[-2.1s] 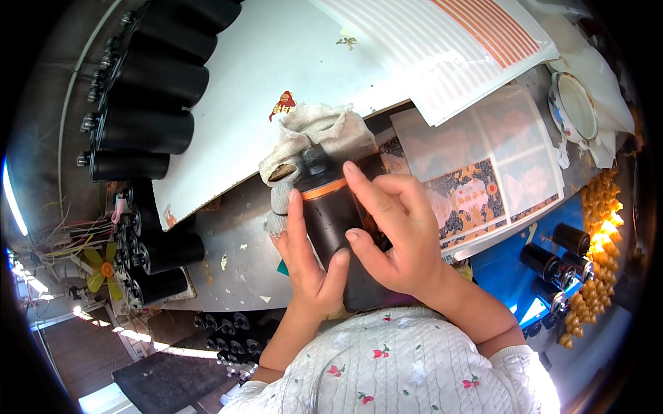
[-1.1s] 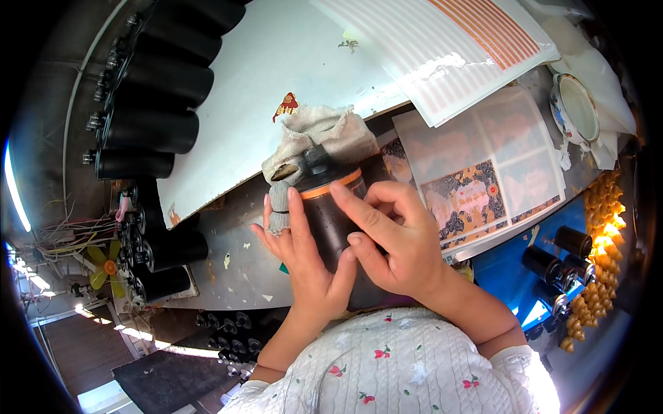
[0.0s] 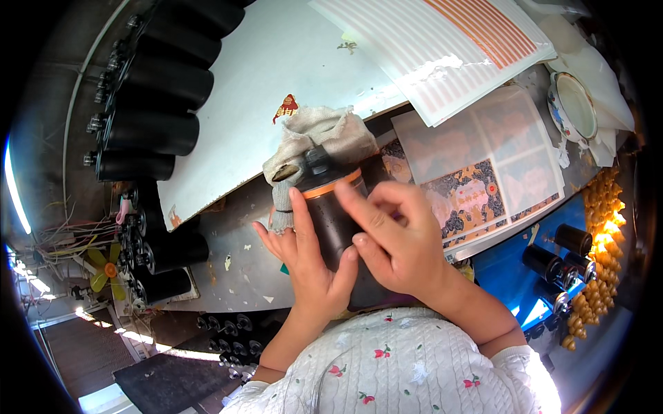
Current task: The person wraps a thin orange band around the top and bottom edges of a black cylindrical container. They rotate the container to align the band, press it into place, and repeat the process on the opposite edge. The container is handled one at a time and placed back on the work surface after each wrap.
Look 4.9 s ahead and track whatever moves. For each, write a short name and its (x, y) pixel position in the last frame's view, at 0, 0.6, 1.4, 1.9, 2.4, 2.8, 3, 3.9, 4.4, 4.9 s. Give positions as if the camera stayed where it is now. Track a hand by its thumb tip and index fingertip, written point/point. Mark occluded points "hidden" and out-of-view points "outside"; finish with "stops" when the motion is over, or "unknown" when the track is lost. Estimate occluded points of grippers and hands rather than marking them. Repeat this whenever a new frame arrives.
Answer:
black cylindrical bottle: (340, 228) (347, 226) (342, 221) (343, 225) (342, 227) (342, 226) (347, 227) (344, 221) (357, 218) (358, 216)
dark blue scraper: hidden (388, 242) (371, 174) (378, 172) (377, 171) (394, 176) (454, 180) (538, 58) (596, 199) hidden
thin orange strip: hidden hidden hidden hidden hidden hidden hidden outside (555, 110) (482, 293)
left hand: (352, 249)/(293, 194) (352, 245)/(327, 190) (369, 273)/(380, 262) (383, 288)/(345, 247) (372, 288)/(327, 246) (368, 282)/(312, 242) (379, 283)/(318, 243) (376, 276)/(310, 232) (378, 266)/(323, 219) (379, 268)/(322, 221)
right hand: (358, 234)/(344, 185) (364, 230)/(376, 160) (368, 177)/(371, 143) (372, 171)/(379, 139) (369, 172)/(376, 142) (393, 173)/(397, 145) (467, 158)/(462, 148) (532, 22)/(534, 29) (615, 133)/(615, 129) (563, 288)/(562, 281)

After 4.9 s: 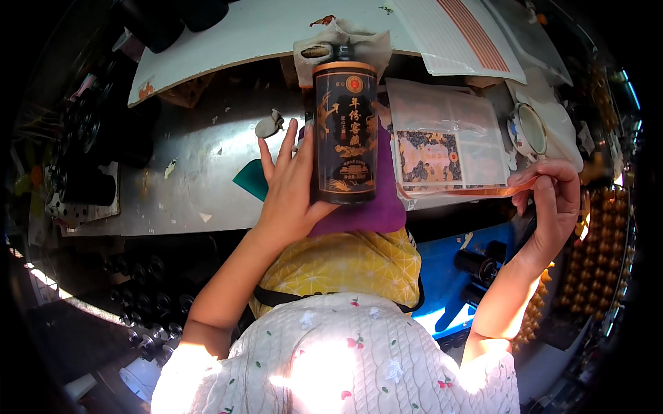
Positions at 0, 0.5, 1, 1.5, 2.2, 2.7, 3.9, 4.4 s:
dark blue scraper: hidden hidden hidden hidden hidden hidden (406, 240) (425, 247)
thin orange strip: (471, 191) (387, 230) (389, 201) (389, 199) (397, 199) (394, 199) (353, 205) (355, 204)
left hand: (344, 197)/(309, 126) (354, 258)/(343, 232) (317, 200)/(311, 205) (317, 196)/(308, 198) (375, 255)/(377, 217) (361, 264)/(329, 209) (334, 207)/(311, 146) (338, 201)/(329, 137)
right hand: (541, 174)/(540, 168) (464, 187)/(468, 180) (466, 191)/(467, 187) (461, 187)/(463, 182) (469, 184)/(470, 182) (467, 186)/(468, 183) (396, 200)/(401, 178) (405, 213)/(404, 195)

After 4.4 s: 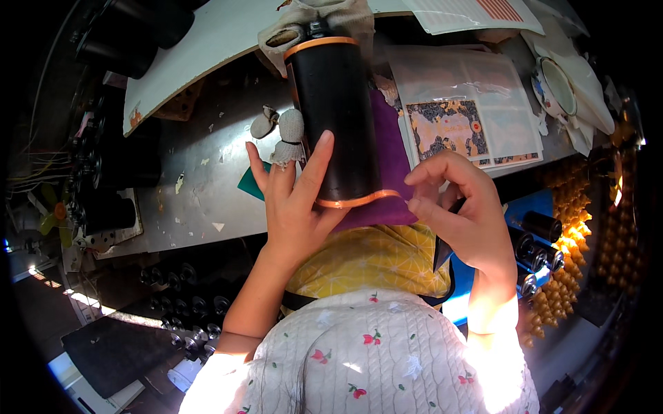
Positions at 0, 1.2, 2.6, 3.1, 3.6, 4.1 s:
dark blue scraper: (443, 246) (446, 243) (425, 238) (403, 237) hidden hidden
thin orange strip: (360, 201) (364, 201) (360, 199) (348, 203) (350, 203) (343, 204)
left hand: (347, 195)/(320, 129) (365, 253)/(313, 194) (354, 205)/(314, 122) (346, 206)/(287, 130) (352, 203)/(307, 139) (352, 209)/(299, 138)
right hand: (418, 206)/(416, 186) (417, 194)/(422, 204) (405, 184)/(400, 189) (391, 189)/(394, 187) (372, 230)/(357, 206) (383, 222)/(379, 188)

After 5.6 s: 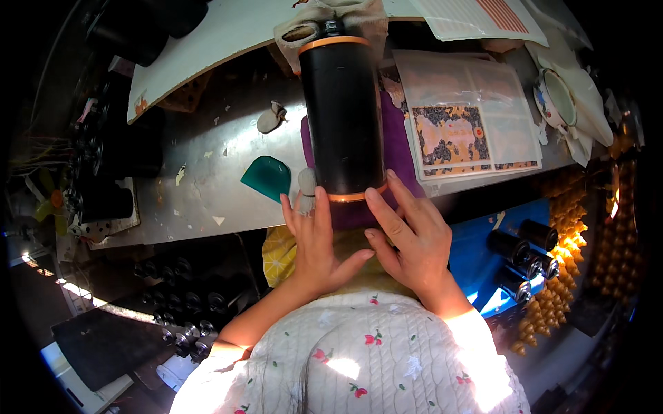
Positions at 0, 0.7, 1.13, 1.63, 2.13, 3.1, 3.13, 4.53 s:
dark blue scraper: hidden (400, 247) (400, 248) (395, 252) (398, 249) (396, 251) (396, 251) (391, 199)
thin orange strip: (350, 197) (354, 195) (356, 195) (356, 195) (361, 194) (364, 194) (364, 194) (341, 198)
left hand: (373, 254)/(318, 188) (375, 255)/(314, 190) (376, 261)/(316, 190) (378, 261)/(342, 195) (381, 263)/(335, 190) (388, 261)/(370, 205) (389, 258)/(370, 203) (349, 194)/(301, 123)
right hand: (375, 231)/(371, 191) (371, 235)/(384, 184) (371, 236)/(392, 178) (368, 239)/(368, 194) (367, 240)/(386, 180) (372, 239)/(405, 171) (373, 239)/(405, 172) (385, 199)/(400, 166)

